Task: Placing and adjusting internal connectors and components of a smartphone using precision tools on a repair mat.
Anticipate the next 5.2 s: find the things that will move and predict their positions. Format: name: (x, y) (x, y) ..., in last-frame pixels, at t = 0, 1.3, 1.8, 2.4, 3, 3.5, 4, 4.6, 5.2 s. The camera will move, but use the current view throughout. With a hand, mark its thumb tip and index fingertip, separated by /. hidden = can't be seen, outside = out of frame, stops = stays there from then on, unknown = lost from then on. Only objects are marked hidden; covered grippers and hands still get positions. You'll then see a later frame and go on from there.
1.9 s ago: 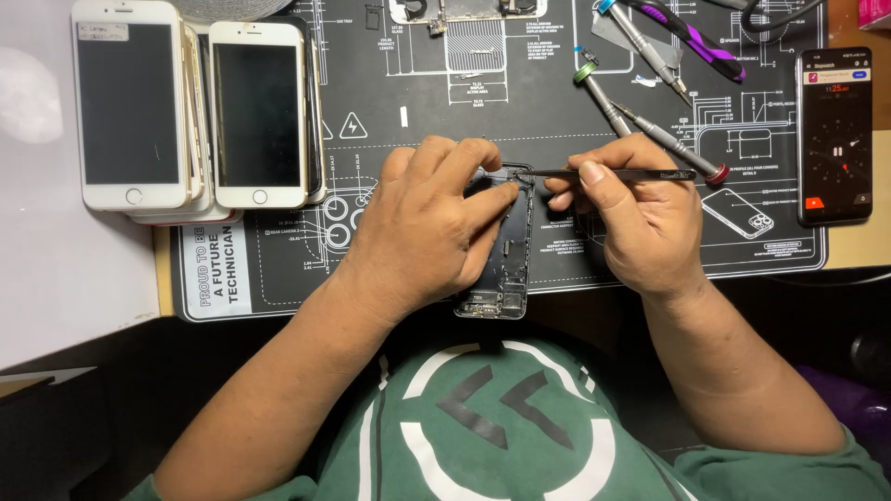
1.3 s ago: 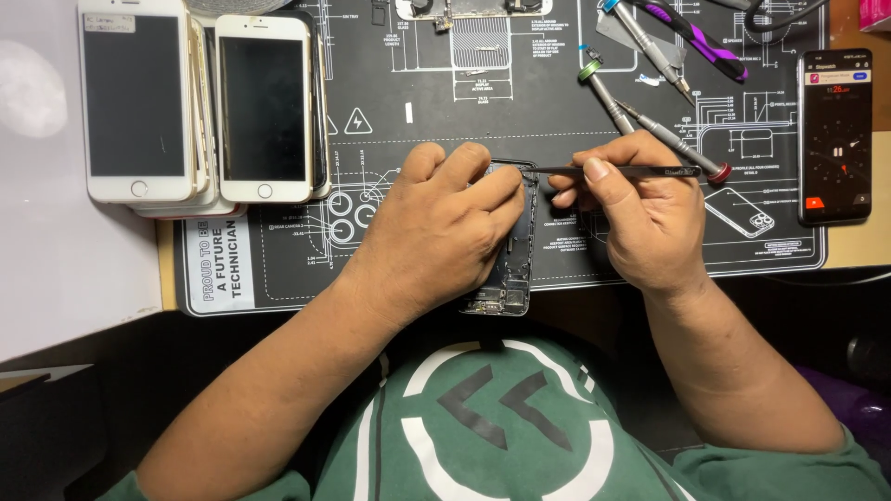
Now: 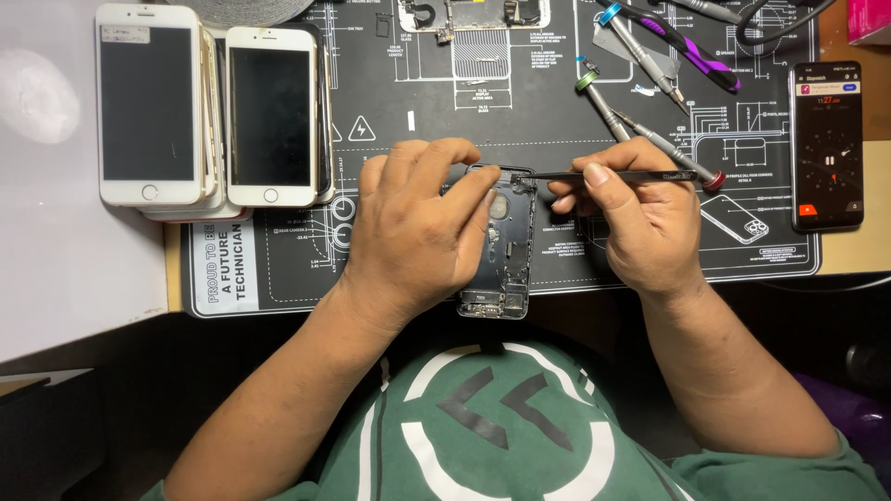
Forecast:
open dark phone housing: (498, 244) (493, 243) (493, 243) (490, 244) (489, 243) (491, 245) (489, 244) (488, 249) (440, 267)
black tweezers: (615, 175) (688, 52) (663, 63) outside outside outside outside outside (500, 34)
tiny metal clip: hidden hidden hidden hidden hidden outside outside outside (423, 86)
left hand: (487, 188)/(491, 178) (457, 250)/(447, 169) (451, 248)/(452, 196) (479, 323)/(482, 311) (474, 311)/(470, 310) (455, 293)/(463, 315) (445, 290)/(459, 316) (453, 303)/(453, 322) (381, 322)/(388, 320)
right hand: (594, 167)/(576, 172) (649, 50)/(654, 30) (633, 62)/(637, 44) outside outside outside outside outside (486, 39)/(483, 55)

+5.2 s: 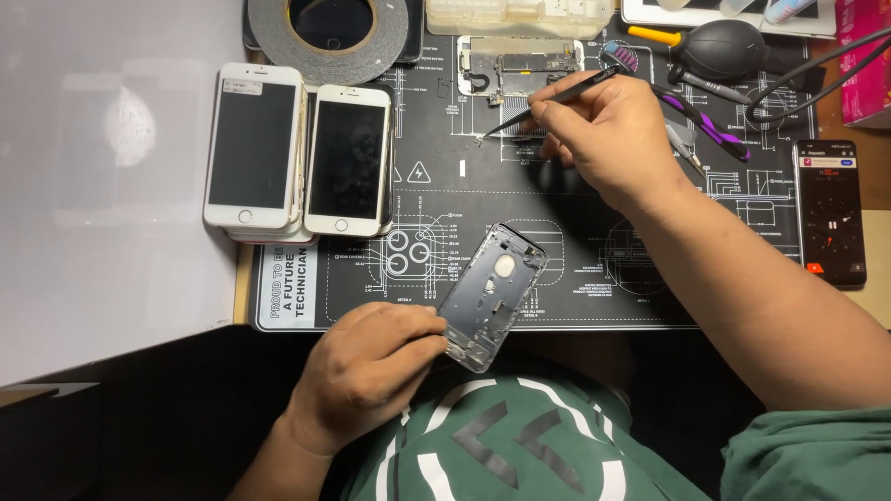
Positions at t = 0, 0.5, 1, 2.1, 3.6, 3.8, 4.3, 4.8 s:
open dark phone housing: (490, 296) (474, 292) (477, 294) (477, 293) (484, 268) (499, 261) (513, 256) (515, 256)
black tweezers: (550, 102) (699, 103) (660, 216) (689, 196) (708, 196) (708, 198) (706, 199) (601, 301)
green-capped screwdriver: (640, 174) (640, 174) (640, 174) (640, 174) (635, 187) (634, 188) (633, 189) (651, 191)
red-capped screwdriver: (686, 194) (686, 194) (686, 194) hidden (677, 178) (677, 179) (674, 179) (707, 189)
left hand: (438, 343)/(443, 342) (409, 330)/(418, 332) (415, 333)/(422, 336) (411, 329)/(420, 333) (406, 287)/(420, 276) (421, 277)/(438, 266) (428, 269)/(452, 256) (435, 268)/(452, 254)
right hand: (538, 105)/(533, 117) (666, 101)/(666, 92) (648, 216)/(644, 207) (675, 190)/(670, 183) (700, 191)/(694, 186) (698, 192)/(693, 187) (694, 193)/(689, 186) (595, 304)/(590, 282)

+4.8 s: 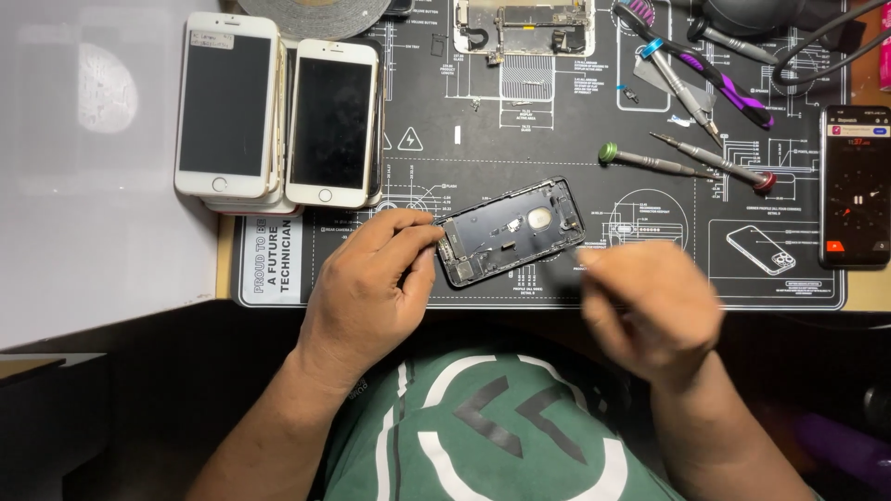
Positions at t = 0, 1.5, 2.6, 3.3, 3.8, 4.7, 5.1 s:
black tweezers: (599, 283) (629, 275) (616, 277) (631, 283) (630, 281) (649, 271) (673, 261)
small silver metal bracket: hidden (598, 218) (577, 219) (575, 225) (573, 223) (574, 228) hidden
left hand: (421, 245)/(440, 231) (544, 236)/(537, 238) (536, 222)/(555, 229) (542, 225)/(550, 223) (538, 227)/(553, 224) (549, 222)/(549, 233) (544, 228)/(547, 235)
right hand: (592, 285)/(587, 261) (626, 311)/(629, 281) (616, 305)/(609, 281) (624, 307)/(623, 278) (622, 302)/(616, 276) (640, 273)/(633, 256) (663, 263)/(661, 246)

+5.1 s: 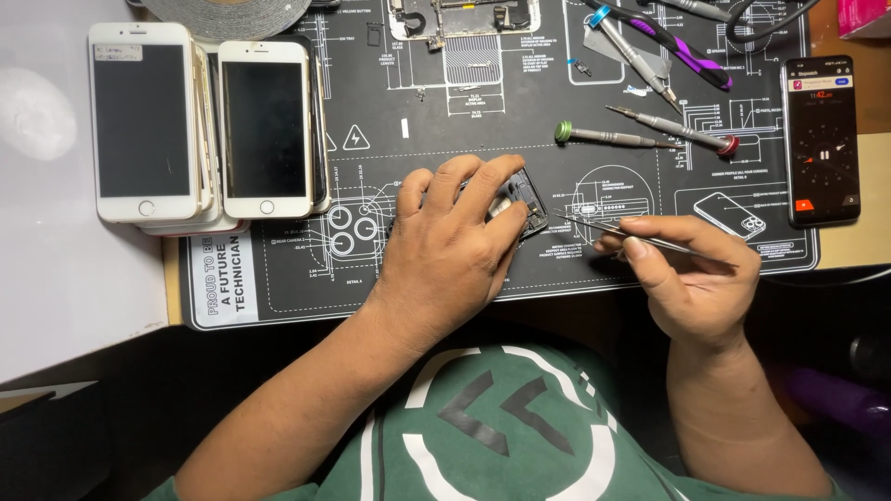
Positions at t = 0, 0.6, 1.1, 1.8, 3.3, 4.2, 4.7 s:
black tweezers: (640, 238) (653, 242) (581, 283) (640, 257) (601, 144) (596, 178) (599, 174)
left hand: (503, 217)/(507, 224) (506, 216)/(516, 211) (509, 214)/(517, 209) (507, 214)/(515, 212) (527, 228)/(521, 226) (516, 219)/(504, 224) (516, 217)/(503, 226)
right hand: (630, 240)/(627, 224) (621, 243)/(616, 227) (575, 283)/(578, 274) (625, 247)/(620, 237) (582, 140)/(573, 162) (599, 160)/(581, 174) (599, 160)/(583, 172)

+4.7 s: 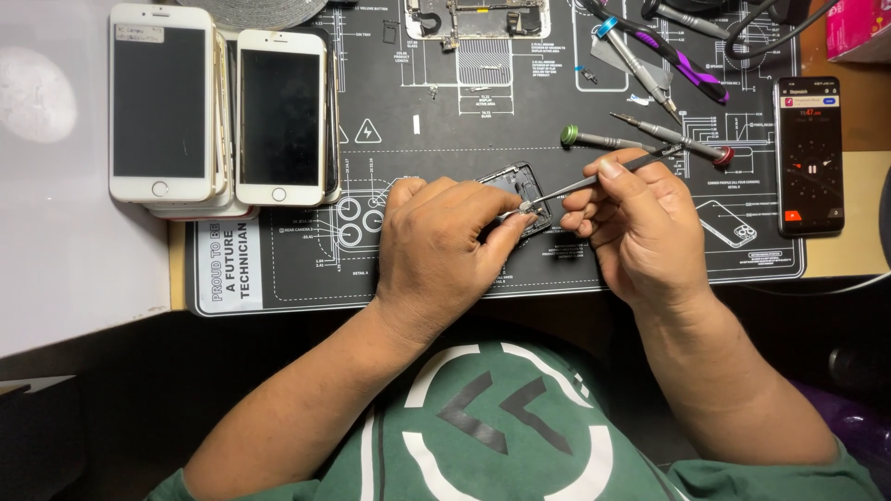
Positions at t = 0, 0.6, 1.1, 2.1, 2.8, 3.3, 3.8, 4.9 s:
black tweezers: (606, 174) (630, 168) (622, 174) (625, 175) (628, 177) (628, 177) (629, 177) (632, 185)
left hand: (526, 211)/(514, 219) (529, 224)/(498, 229) (530, 227)/(500, 242) (537, 230)/(534, 218) (536, 226)/(531, 219) (526, 221)/(530, 212) (521, 214)/(527, 213) (520, 211)/(522, 221)
right hand: (605, 161)/(590, 172) (622, 157)/(609, 169) (611, 163)/(600, 179) (611, 166)/(599, 179) (612, 167)/(599, 183) (613, 168)/(600, 183) (613, 168)/(601, 184) (612, 178)/(603, 190)

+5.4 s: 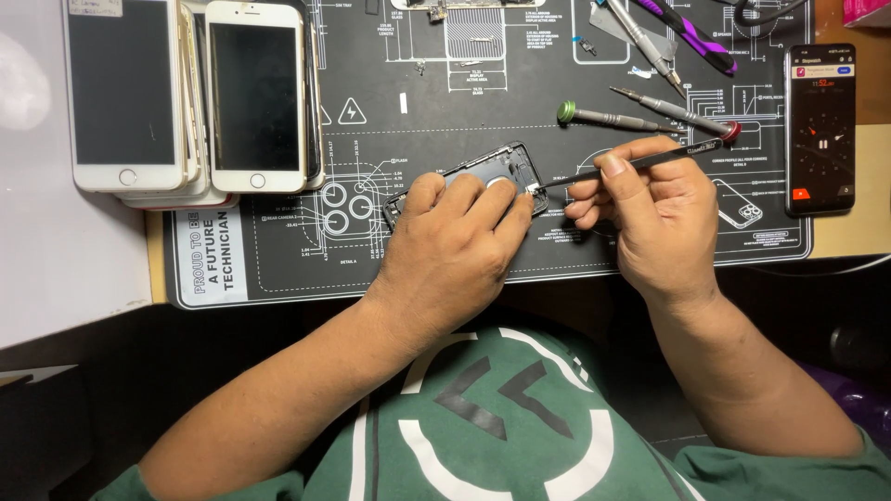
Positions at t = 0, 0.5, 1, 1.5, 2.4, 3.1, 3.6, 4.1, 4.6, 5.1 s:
black tweezers: (631, 164) (629, 163) (632, 165) (631, 166) (625, 198) (617, 205) (618, 201) (632, 201) stops
left hand: (497, 208)/(510, 209) (493, 203)/(496, 211) (518, 208)/(531, 198) (502, 211)/(530, 195) (494, 208)/(521, 200) (491, 207)/(518, 202) (494, 209)/(522, 196) (519, 193)/(522, 187) (506, 209)/(510, 234) (503, 192)/(511, 214)
right hand: (607, 157)/(600, 169) (607, 157)/(600, 167) (608, 158)/(599, 167) (606, 159)/(599, 173) (592, 188)/(586, 191) (578, 201)/(579, 188) (577, 197)/(576, 187) (589, 197)/(594, 189) (598, 191)/(605, 183) (592, 190)/(602, 182)

